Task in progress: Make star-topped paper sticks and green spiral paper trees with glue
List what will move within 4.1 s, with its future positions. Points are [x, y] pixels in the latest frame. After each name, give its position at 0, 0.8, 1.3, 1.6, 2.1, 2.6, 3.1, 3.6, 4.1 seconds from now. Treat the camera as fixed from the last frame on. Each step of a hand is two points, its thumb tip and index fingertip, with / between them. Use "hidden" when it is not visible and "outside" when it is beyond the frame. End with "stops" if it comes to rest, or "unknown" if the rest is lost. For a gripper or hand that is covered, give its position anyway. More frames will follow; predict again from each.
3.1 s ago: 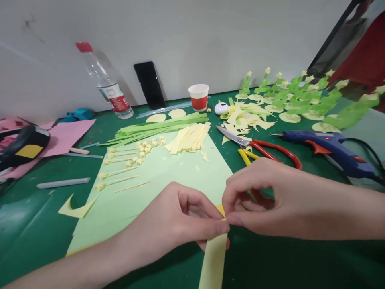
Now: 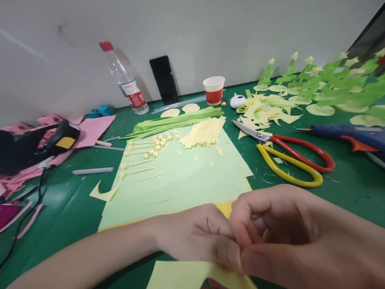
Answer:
pale yellow paper strip: [199, 273] [193, 253] [198, 250] [208, 239] [220, 245] [212, 245] [211, 244] [227, 237] [249, 216]
left hand: [250, 260]/[232, 278] [254, 215]/[216, 249] [256, 199]/[215, 244] [244, 188]/[220, 233] [255, 204]/[255, 256] [245, 197]/[252, 250] [243, 194]/[248, 240] [242, 193]/[232, 236] [239, 198]/[240, 208]

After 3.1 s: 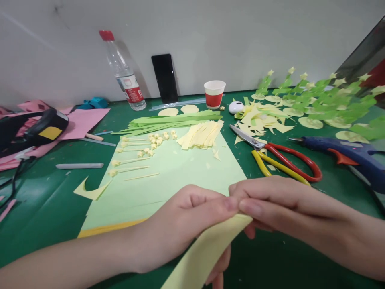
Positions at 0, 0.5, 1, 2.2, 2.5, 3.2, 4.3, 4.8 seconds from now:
pale yellow paper strip: [208, 250] [224, 243] [246, 222] [273, 237] [263, 248] [238, 237] [252, 253] [244, 256]
left hand: [242, 199]/[246, 247] [242, 198]/[229, 242] [236, 203]/[237, 213] [237, 193]/[243, 206] [240, 217]/[229, 215] [238, 216]/[229, 220] [238, 233]/[239, 228] [254, 240]/[242, 224]
right hand: [232, 202]/[252, 239] [235, 196]/[244, 221] [227, 198]/[250, 217] [240, 194]/[253, 215] [238, 211]/[257, 226] [237, 209]/[242, 219] [239, 207]/[248, 228] [236, 208]/[242, 223]

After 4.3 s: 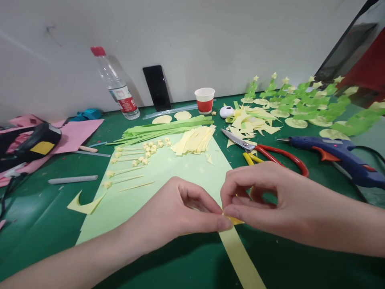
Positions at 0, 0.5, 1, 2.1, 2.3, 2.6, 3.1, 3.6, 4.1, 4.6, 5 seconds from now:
pale yellow paper strip: [240, 255] [232, 258] [235, 256] [240, 252] [244, 252] [238, 259] [245, 253] [260, 251] [255, 243] [245, 232] [240, 220]
left hand: [228, 237]/[227, 231] [241, 242]/[230, 227] [245, 221]/[223, 229] [245, 218]/[240, 230] [242, 217]/[235, 229] [251, 239]/[229, 232] [243, 223]/[236, 232] [245, 215]/[251, 238] [247, 222]/[241, 231] [246, 236]/[226, 228] [248, 232]/[227, 222]
right hand: [227, 210]/[236, 231] [225, 212]/[231, 227] [219, 208]/[225, 216] [222, 202]/[229, 216] [223, 201]/[227, 213] [218, 216]/[231, 224] [224, 206]/[229, 217] [225, 202]/[229, 215] [227, 206]/[234, 220] [225, 209]/[229, 221] [223, 207]/[230, 217]

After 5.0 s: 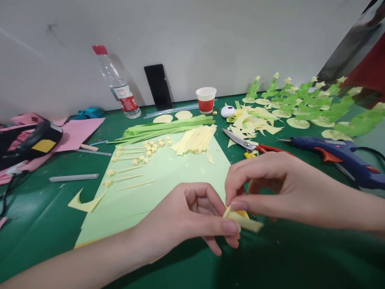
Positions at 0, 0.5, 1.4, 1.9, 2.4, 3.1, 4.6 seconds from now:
pale yellow paper strip: [242, 221] [232, 208] [223, 200] [218, 189] [219, 189] [223, 201] [221, 216]
left hand: [249, 233]/[228, 222] [231, 202]/[239, 195] [221, 196]/[225, 201] [214, 192]/[217, 192] [214, 192]/[215, 203] [219, 204]/[220, 213] [229, 210]/[224, 220]
right hand: [224, 207]/[231, 218] [227, 193]/[230, 202] [228, 177]/[242, 196] [223, 197]/[242, 213] [228, 200]/[243, 212] [226, 215]/[253, 232] [233, 191]/[227, 211]

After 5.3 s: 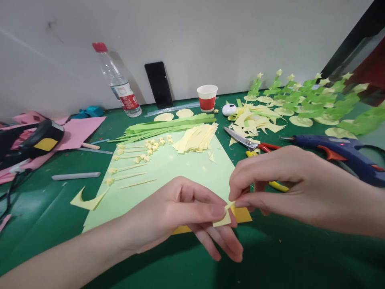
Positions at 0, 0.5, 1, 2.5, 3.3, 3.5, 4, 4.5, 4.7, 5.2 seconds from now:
pale yellow paper strip: [225, 213] [226, 184] [211, 184] [232, 197] [236, 207] [234, 201] [236, 202] [235, 207] [236, 204] [235, 200]
left hand: [233, 213]/[246, 237] [233, 209]/[244, 211] [233, 203]/[236, 208] [220, 194]/[228, 205] [226, 208]/[228, 220] [226, 204]/[228, 214] [227, 205]/[225, 212] [231, 215]/[227, 213] [224, 203]/[222, 216] [222, 198]/[218, 215]
right hand: [229, 197]/[245, 216] [234, 163]/[241, 179] [217, 207]/[234, 235] [228, 210]/[241, 231] [252, 207]/[245, 219] [251, 202]/[247, 215] [260, 209]/[251, 214] [253, 206]/[254, 221] [256, 206]/[258, 224] [253, 197]/[244, 203]

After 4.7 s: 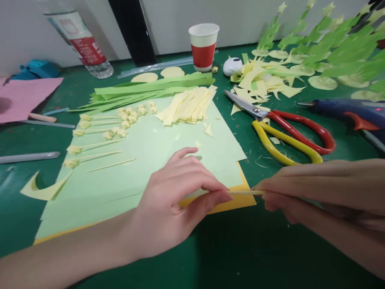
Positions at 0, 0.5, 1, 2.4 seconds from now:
pale yellow paper strip: [245, 193] [242, 187] [242, 187] [240, 180]
left hand: [226, 191]/[223, 209] [224, 184]/[218, 206] [223, 183]/[217, 204] [207, 175]/[206, 199]
right hand: [277, 197]/[277, 222] [272, 183]/[256, 192] [277, 188]/[256, 197] [267, 186]/[258, 186]

